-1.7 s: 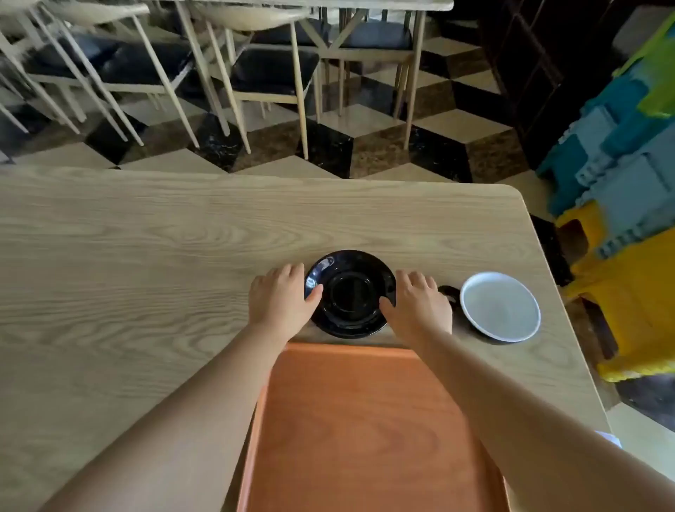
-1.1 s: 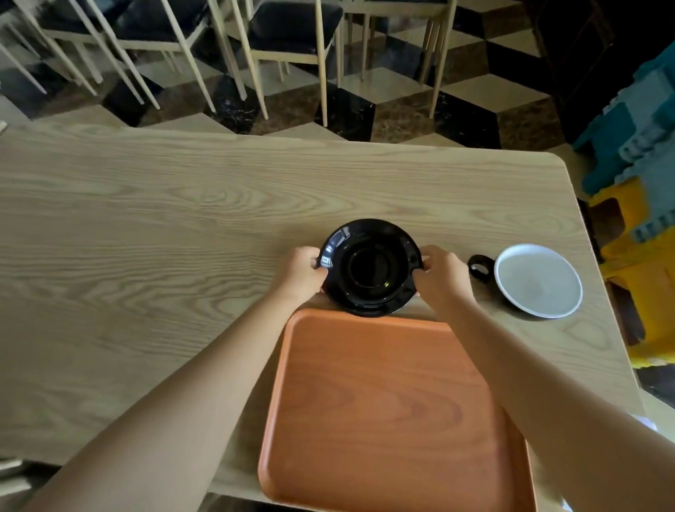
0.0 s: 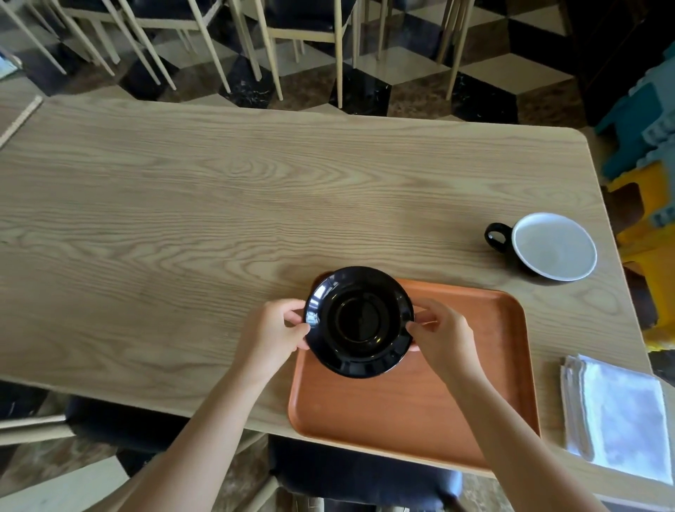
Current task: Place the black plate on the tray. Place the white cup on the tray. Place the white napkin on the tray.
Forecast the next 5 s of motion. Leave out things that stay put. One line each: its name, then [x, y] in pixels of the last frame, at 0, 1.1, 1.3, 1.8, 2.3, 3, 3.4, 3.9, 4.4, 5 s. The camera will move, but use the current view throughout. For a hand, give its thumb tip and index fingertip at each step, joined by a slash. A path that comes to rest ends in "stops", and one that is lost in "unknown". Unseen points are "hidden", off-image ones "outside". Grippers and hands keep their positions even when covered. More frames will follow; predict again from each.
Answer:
white cup with black handle: [553, 248] [553, 248] [548, 246] [542, 253] [502, 315] [500, 309] stops
folded white napkin: [616, 417] [616, 417] [616, 417] [616, 417] [616, 417] [616, 417] [616, 417] [616, 417] [631, 420] [522, 415]
left hand: [305, 324]/[313, 301] [502, 271]/[509, 227] [511, 268]/[519, 222] [501, 286]/[504, 237] [475, 355]/[460, 308] [468, 348]/[459, 303] [543, 409]/[542, 360] [560, 500]/[580, 453] [585, 432]/[576, 403] [485, 447]/[495, 395]
right hand: [410, 326]/[402, 300] [560, 287]/[584, 239] [552, 285]/[580, 235] [551, 296]/[577, 237] [519, 365]/[529, 297] [519, 351]/[531, 284] [577, 391]/[593, 353] [625, 448]/[634, 418] outside/[662, 405] [556, 435]/[549, 400]

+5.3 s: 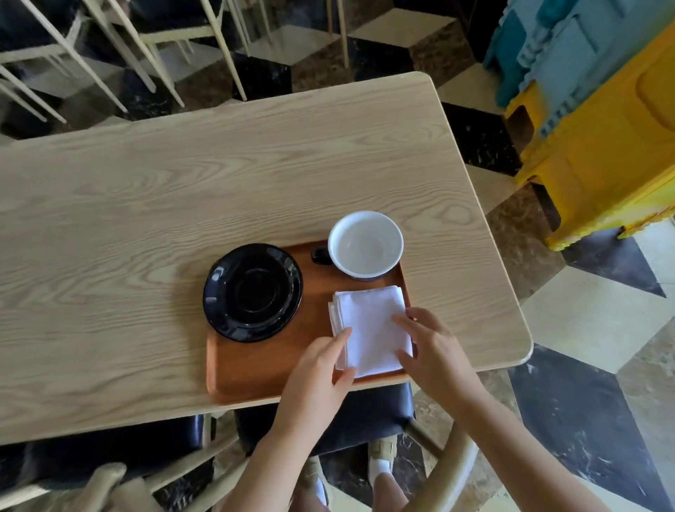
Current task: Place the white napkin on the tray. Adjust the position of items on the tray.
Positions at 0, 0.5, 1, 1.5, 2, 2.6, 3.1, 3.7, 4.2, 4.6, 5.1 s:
black plate: [253, 292] [253, 292] [253, 292] [252, 293] [249, 319] [244, 322] [245, 316] stops
white cup with black handle: [365, 245] [365, 245] [365, 245] [365, 245] [365, 245] [365, 245] [364, 245] [348, 254] [338, 258] [343, 259] [343, 260]
left hand: [356, 362]/[350, 318] [353, 373]/[350, 332] [310, 358]/[306, 316] [245, 370]/[242, 334] [243, 404]/[243, 363] [244, 385]/[245, 349] [340, 256]/[329, 237] [317, 260]/[318, 238] [304, 264]/[304, 241] [309, 269]/[304, 244] [364, 354]/[371, 322]
right hand: [401, 350]/[392, 317] [401, 354]/[394, 325] [358, 346]/[356, 316] [290, 348]/[293, 320] [289, 377]/[293, 345] [294, 365]/[298, 337] [388, 246]/[398, 220] [384, 250]/[372, 229] [374, 255]/[363, 232] [379, 254]/[366, 232] [385, 338]/[387, 305]

